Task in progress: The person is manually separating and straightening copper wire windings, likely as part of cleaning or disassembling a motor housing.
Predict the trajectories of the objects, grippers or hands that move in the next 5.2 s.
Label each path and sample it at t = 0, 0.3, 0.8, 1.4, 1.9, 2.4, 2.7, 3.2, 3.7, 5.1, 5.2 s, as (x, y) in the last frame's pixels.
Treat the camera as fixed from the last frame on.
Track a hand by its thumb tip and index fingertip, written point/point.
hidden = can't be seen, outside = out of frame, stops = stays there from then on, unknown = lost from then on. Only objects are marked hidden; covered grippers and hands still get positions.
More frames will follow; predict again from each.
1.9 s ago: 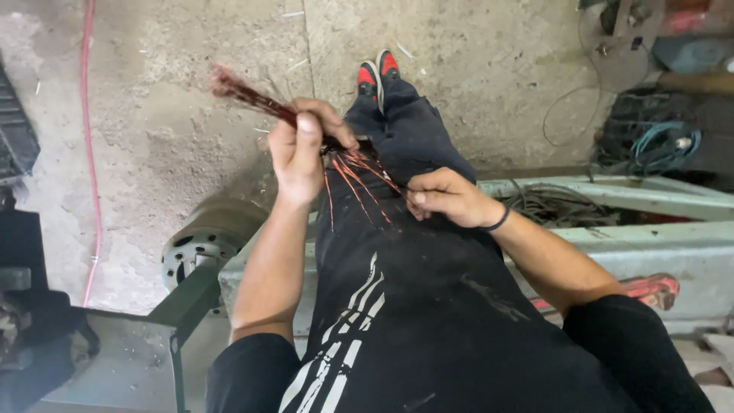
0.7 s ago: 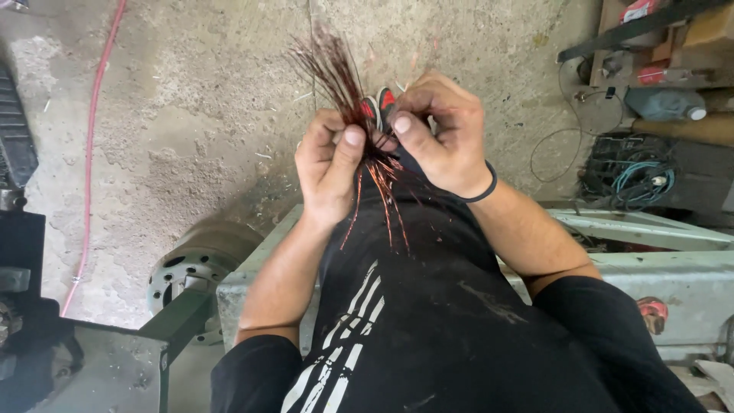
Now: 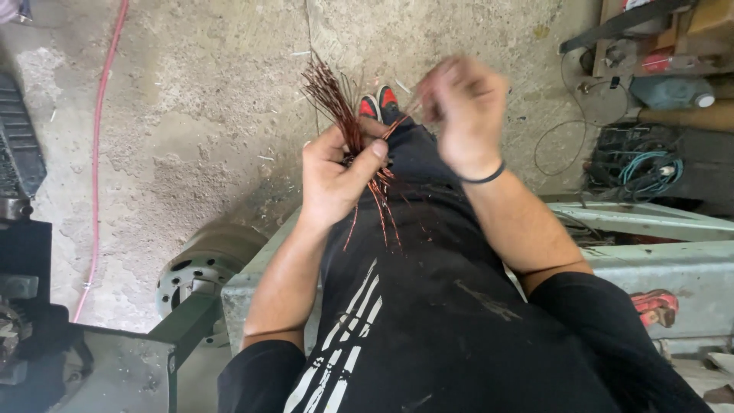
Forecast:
bundle of copper wire windings: (358, 149) (341, 147) (347, 148) (354, 148) (361, 146) (361, 147) (361, 147) (359, 146) (355, 145) (349, 150) (359, 146)
left hand: (380, 142)/(380, 133) (361, 137)/(357, 127) (361, 138)/(357, 131) (364, 138)/(355, 136) (366, 142)/(353, 147) (366, 143)/(356, 142) (367, 142)/(358, 147) (362, 137)/(349, 149) (355, 136)/(340, 154) (377, 153)/(378, 146) (393, 162)/(394, 151)
right hand: (441, 70)/(431, 97) (517, 41)/(498, 61) (390, 107)/(384, 104) (393, 113)/(395, 118) (372, 127)/(379, 126) (369, 127)/(371, 122) (369, 126)/(373, 122) (373, 118)/(379, 119) (389, 102)/(383, 104) (415, 121)/(398, 126) (422, 140)/(413, 130)

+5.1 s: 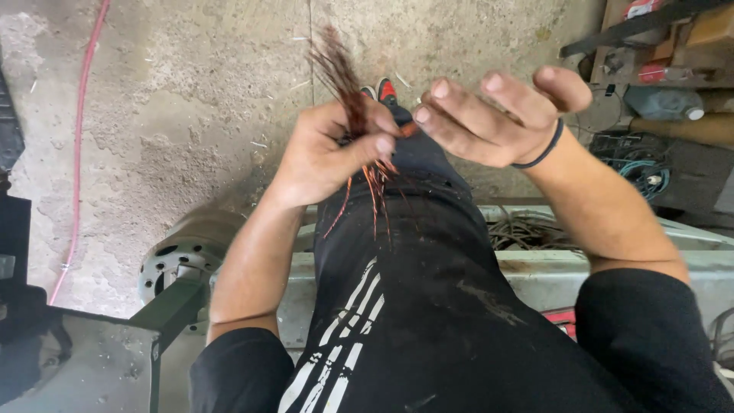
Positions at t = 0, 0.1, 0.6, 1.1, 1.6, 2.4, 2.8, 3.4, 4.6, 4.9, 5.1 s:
bundle of copper wire windings: (362, 138) (372, 135) (391, 165) (371, 172) (358, 171) (360, 179) (331, 145) (381, 141) (359, 141) (359, 141) (353, 138)
left hand: (392, 142)/(392, 136) (407, 153)/(408, 142) (430, 179)/(429, 175) (408, 170)/(414, 179) (395, 164)/(401, 176) (384, 169)/(391, 170) (341, 141)/(333, 146) (385, 135)/(369, 126) (362, 131)/(362, 129) (363, 131)/(361, 134) (357, 128)/(357, 130)
right hand: (432, 112)/(416, 116) (438, 132)/(430, 121) (448, 195)/(449, 204) (456, 198)/(455, 209) (450, 181)/(447, 205) (446, 195)/(443, 193) (449, 179)/(436, 202) (387, 138)/(393, 103) (388, 102)/(392, 106) (375, 110)/(374, 105) (381, 110)/(378, 108)

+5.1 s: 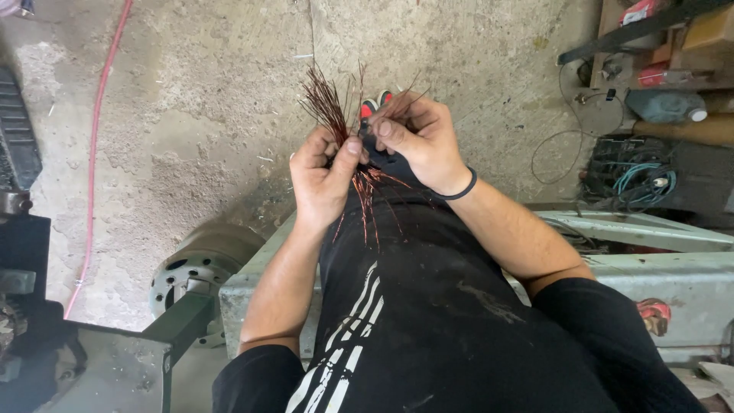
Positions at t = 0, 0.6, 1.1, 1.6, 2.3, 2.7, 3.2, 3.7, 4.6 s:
left hand: (355, 143)/(356, 144) (351, 145)/(352, 141) (342, 145)/(342, 139) (346, 146)/(345, 148) (367, 147)/(358, 134) (361, 144)/(357, 133) (345, 142)/(336, 148) (361, 138)/(350, 152) (341, 134)/(337, 143)
right hand: (378, 124)/(375, 122) (368, 126)/(373, 123) (383, 117)/(376, 112) (355, 131)/(356, 125) (374, 121)/(379, 113) (373, 118)/(375, 117) (384, 118)/(381, 112) (375, 110)/(377, 106) (395, 103)/(388, 80)

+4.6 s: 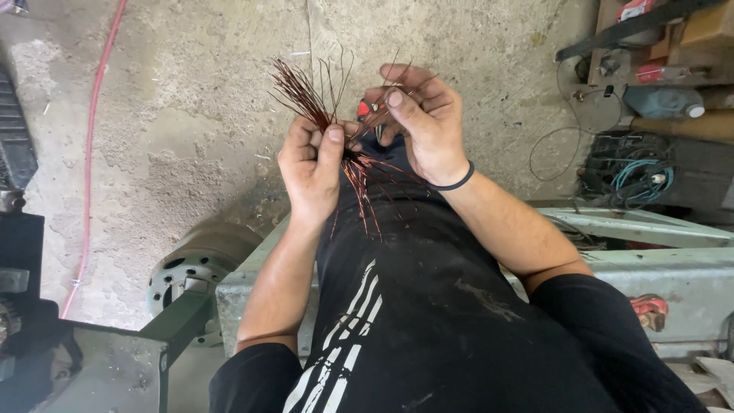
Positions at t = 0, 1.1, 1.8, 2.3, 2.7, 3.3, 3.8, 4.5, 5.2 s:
left hand: (337, 128)/(332, 137) (336, 133)/(329, 144) (347, 135)/(334, 143) (347, 137)/(336, 148) (344, 134)/(339, 134) (346, 132)/(338, 134) (333, 127)/(338, 139) (357, 132)/(362, 137) (366, 145)/(356, 130)
right hand: (390, 97)/(383, 73) (386, 100)/(392, 123) (347, 113)/(355, 109) (344, 126)/(353, 119) (349, 119)/(356, 115) (351, 123)/(358, 122) (349, 123)/(353, 118) (388, 127)/(417, 85) (371, 117)/(380, 119)

